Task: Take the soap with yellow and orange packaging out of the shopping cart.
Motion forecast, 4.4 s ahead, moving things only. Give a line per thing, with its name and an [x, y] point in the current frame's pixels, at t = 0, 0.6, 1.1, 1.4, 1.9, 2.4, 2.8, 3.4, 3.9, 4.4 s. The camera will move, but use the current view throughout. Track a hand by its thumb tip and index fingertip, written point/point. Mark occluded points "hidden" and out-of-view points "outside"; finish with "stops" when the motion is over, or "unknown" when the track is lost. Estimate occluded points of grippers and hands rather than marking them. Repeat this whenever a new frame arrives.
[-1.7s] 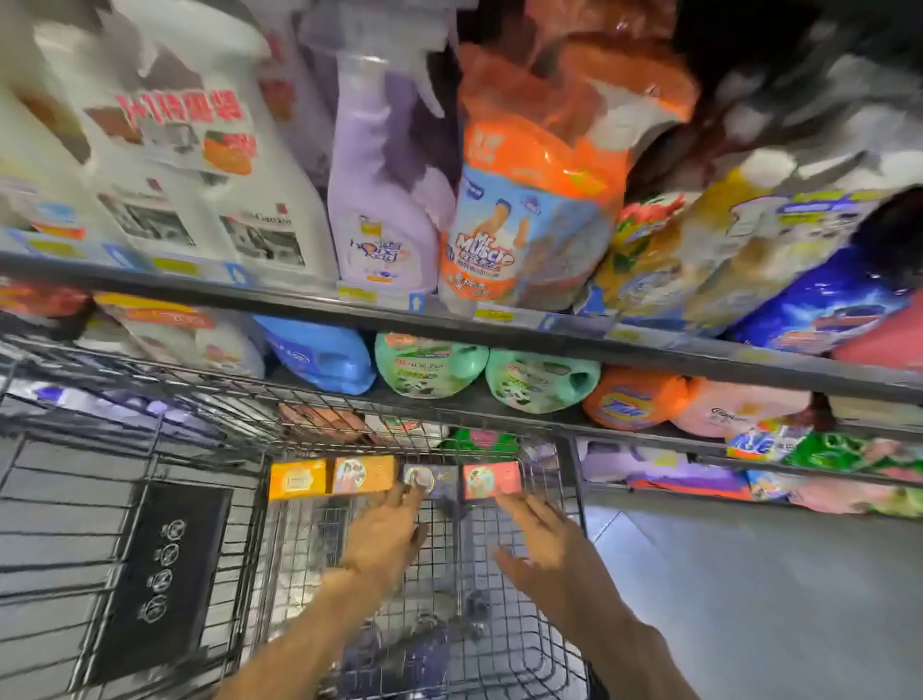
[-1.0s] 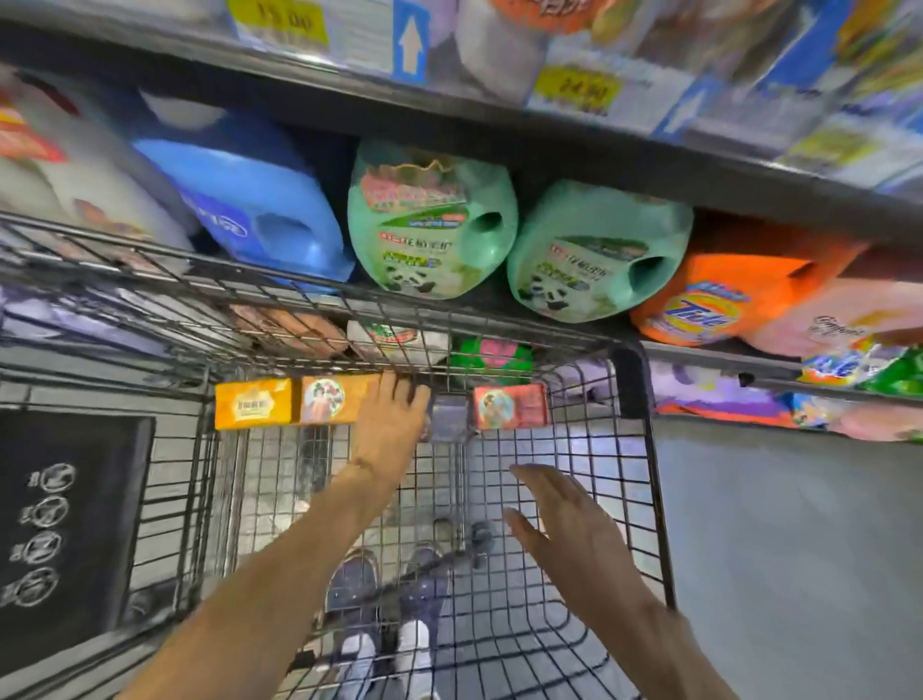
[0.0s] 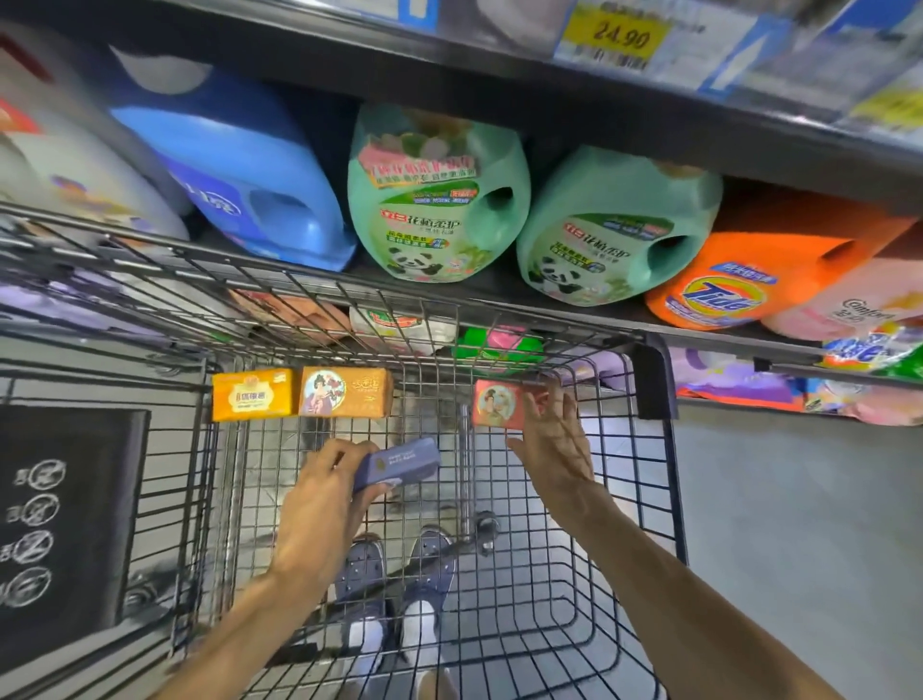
blue-gray soap box: [397, 465] [386, 474] [389, 471] [623, 620] hidden hidden hidden hidden hidden hidden
pink soap box: [508, 404] [497, 427] [537, 456] outside hidden hidden hidden hidden hidden hidden
left hand: [385, 486]/[370, 449] [371, 496]/[364, 455] [361, 507]/[359, 461] [543, 699]/[539, 538] unknown
right hand: [491, 424]/[496, 401] [522, 416]/[513, 429] [556, 480]/[567, 452] outside unknown

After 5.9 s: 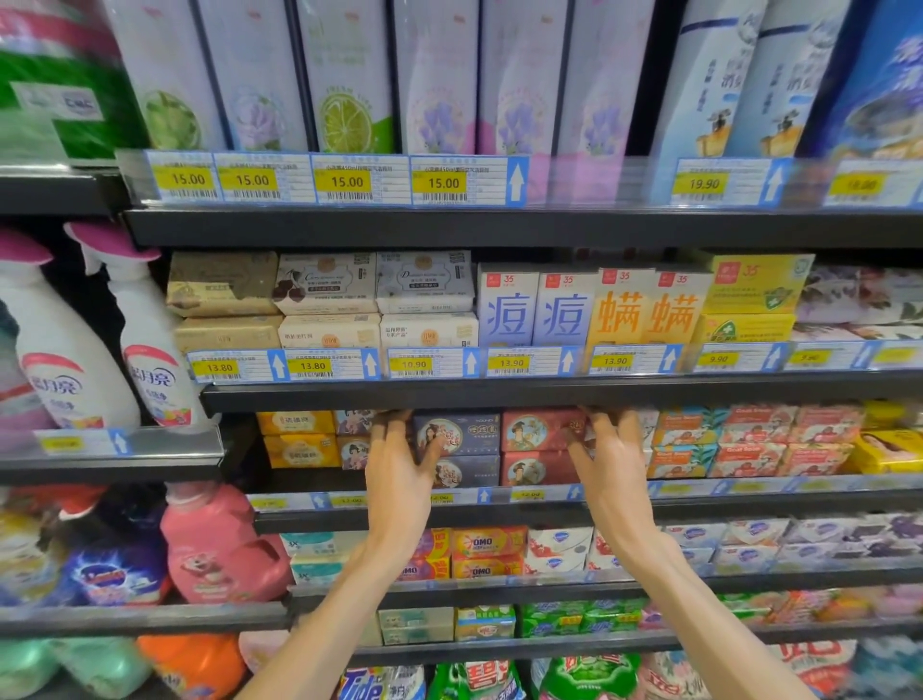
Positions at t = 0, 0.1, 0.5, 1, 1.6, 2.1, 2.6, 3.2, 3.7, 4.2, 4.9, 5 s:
left hand: [443, 436]/[415, 414] [443, 437]/[416, 414] [443, 440]/[415, 412] [316, 599]/[299, 553] outside unknown
right hand: [573, 441]/[583, 422] [573, 439]/[585, 421] [574, 444]/[583, 418] [372, 583]/[355, 544] outside unknown

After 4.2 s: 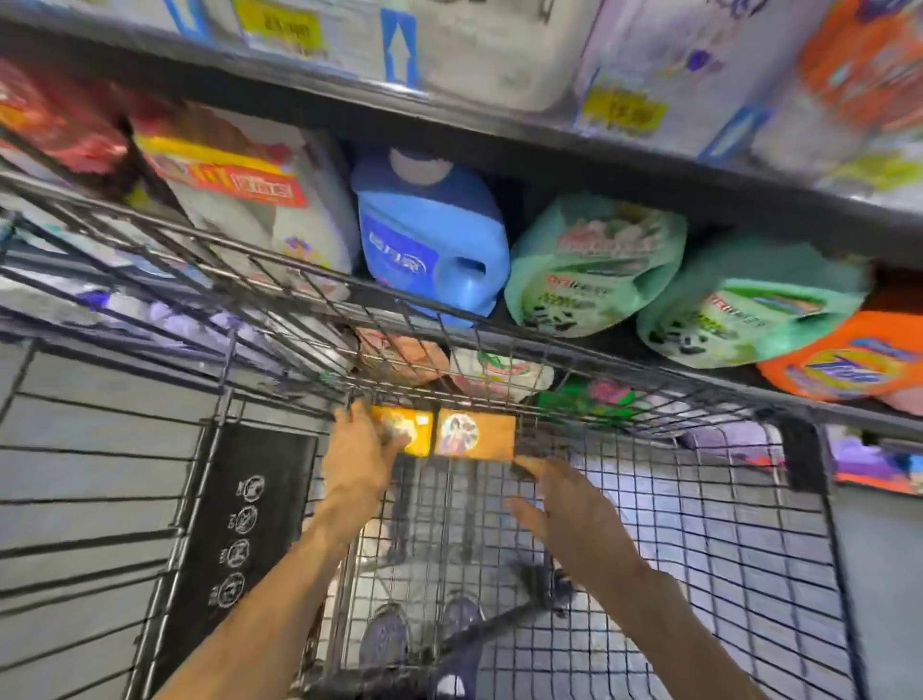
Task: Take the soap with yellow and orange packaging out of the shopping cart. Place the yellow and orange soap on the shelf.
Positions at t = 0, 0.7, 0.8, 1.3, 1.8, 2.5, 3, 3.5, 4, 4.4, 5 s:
yellow soap box: [402, 430] [400, 457] [398, 456] [439, 500] hidden hidden hidden hidden hidden hidden hidden
orange soap box with portrait: [475, 436] [477, 437] [476, 441] [612, 522] hidden hidden hidden hidden hidden hidden hidden
left hand: [406, 439]/[369, 413] [388, 466]/[369, 434] [386, 467]/[367, 434] [412, 523]/[394, 467] unknown
right hand: [507, 501]/[519, 466] [476, 443]/[492, 437] [483, 448]/[493, 439] [649, 549]/[676, 519] unknown

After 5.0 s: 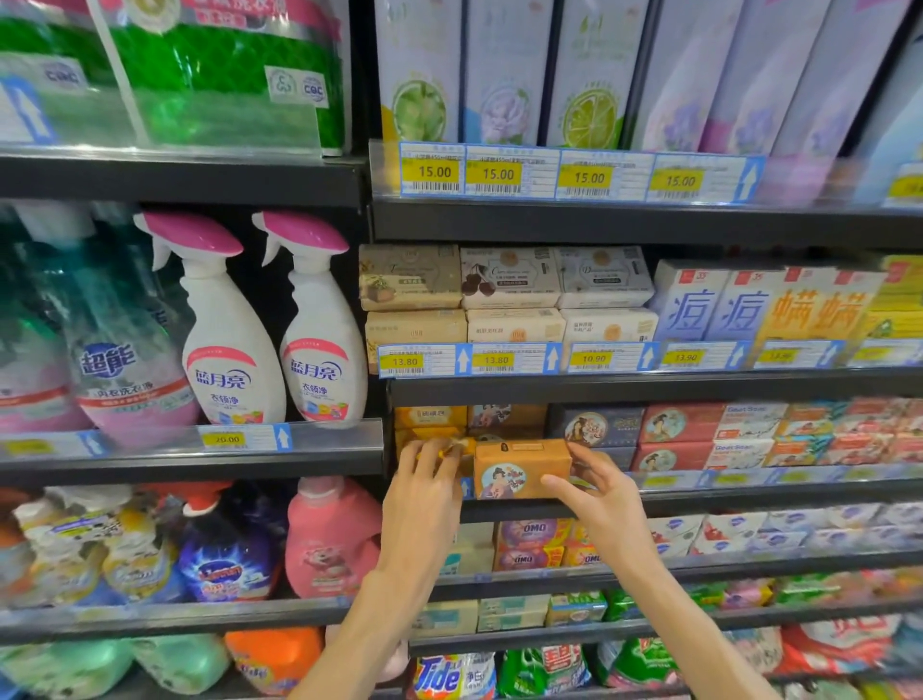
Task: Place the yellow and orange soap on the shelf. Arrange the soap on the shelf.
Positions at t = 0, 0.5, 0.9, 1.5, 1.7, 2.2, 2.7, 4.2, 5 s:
orange soap box with portrait: [522, 471] [522, 466] [516, 453] [506, 460] [505, 458] [506, 457] [507, 454] [505, 461] hidden
left hand: [448, 482]/[449, 453] [461, 506]/[445, 468] [459, 507]/[454, 465] [463, 512]/[461, 470] [452, 511]/[445, 475] [455, 514]/[451, 473] [439, 520]/[430, 467] [398, 579]/[385, 512] unknown
right hand: [546, 479]/[563, 442] [546, 474]/[567, 436] [539, 461]/[560, 433] [538, 476]/[543, 448] [507, 492]/[502, 471] [489, 502]/[488, 471] [485, 500]/[482, 472] [490, 522]/[488, 478] outside

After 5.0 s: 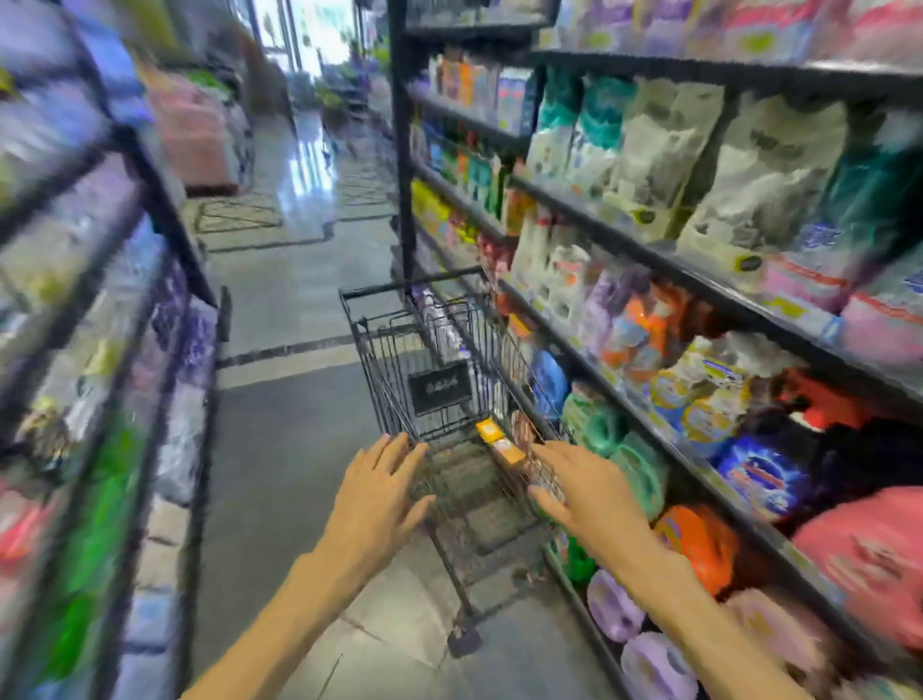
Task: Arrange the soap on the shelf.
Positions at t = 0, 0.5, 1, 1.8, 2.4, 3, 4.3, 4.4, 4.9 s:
yellow soap box: [490, 430] [490, 430] [490, 430] [490, 430] [483, 432] [476, 424] [528, 353] [542, 349] [662, 465]
orange soap box with portrait: [509, 452] [509, 452] [509, 452] [509, 452] [509, 452] [506, 450] [538, 395] [549, 406] [665, 651]
left hand: [431, 498]/[418, 450] [310, 394]/[311, 376] [411, 344]/[415, 341] [476, 416]/[488, 407] [474, 431]/[486, 418] [470, 424]/[473, 416] [512, 344]/[528, 334] [525, 341]/[542, 327] [621, 437]/[659, 416]
right hand: [535, 500]/[537, 456] [368, 391]/[381, 353] [447, 365]/[464, 348] [485, 421]/[496, 423] [489, 446]/[502, 446] [505, 441]/[517, 460] [527, 406]/[549, 402] [532, 416]/[561, 418] [632, 694]/outside

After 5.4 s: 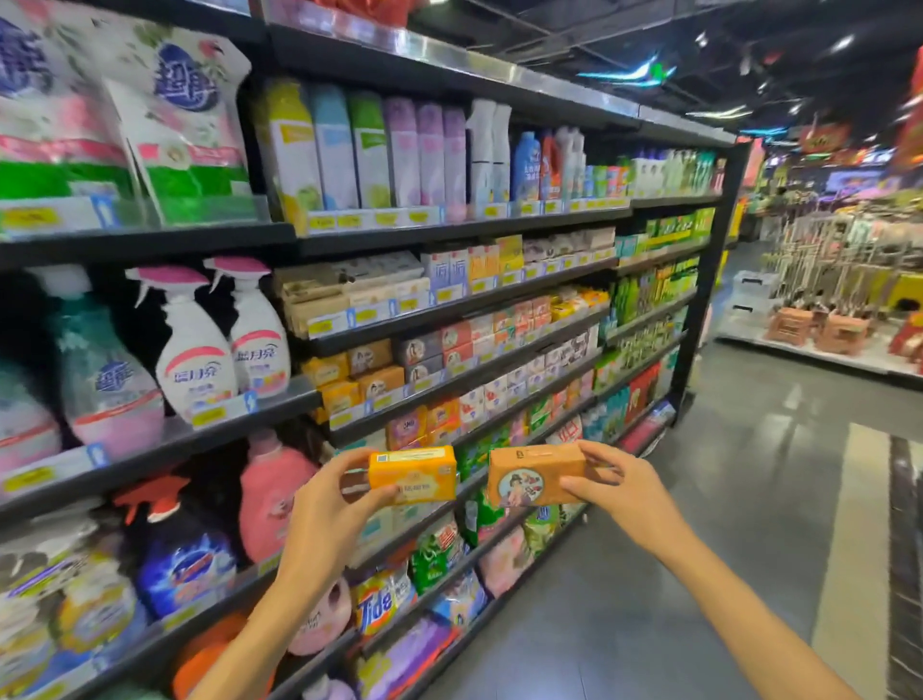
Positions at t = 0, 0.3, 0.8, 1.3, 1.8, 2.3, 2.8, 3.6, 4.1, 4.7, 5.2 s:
yellow soap box: [412, 475] [408, 400] [380, 374] [374, 363] [359, 365] [344, 368] stops
orange soap box with portrait: [537, 475] [504, 399] [442, 364] [440, 356] [424, 369] [410, 378] [399, 373] [388, 360] stops
left hand: [398, 492]/[384, 457] [400, 407]/[381, 385] [374, 383]/[355, 367] [366, 371]/[354, 355] [351, 386]/[346, 364] [342, 394]/[344, 378] [346, 397]/[344, 382] [358, 409]/[351, 383] [362, 413]/[353, 384] [372, 415]/[365, 389] [385, 407]/[378, 378]
right hand: [562, 487]/[572, 445] [525, 404]/[529, 376] [458, 363]/[456, 343] [453, 355]/[451, 334] [440, 369]/[434, 351] [427, 374]/[420, 358] [415, 367]/[413, 351] [402, 352]/[404, 339] [396, 354]/[397, 341] [395, 368]/[391, 351] [394, 385]/[383, 371]

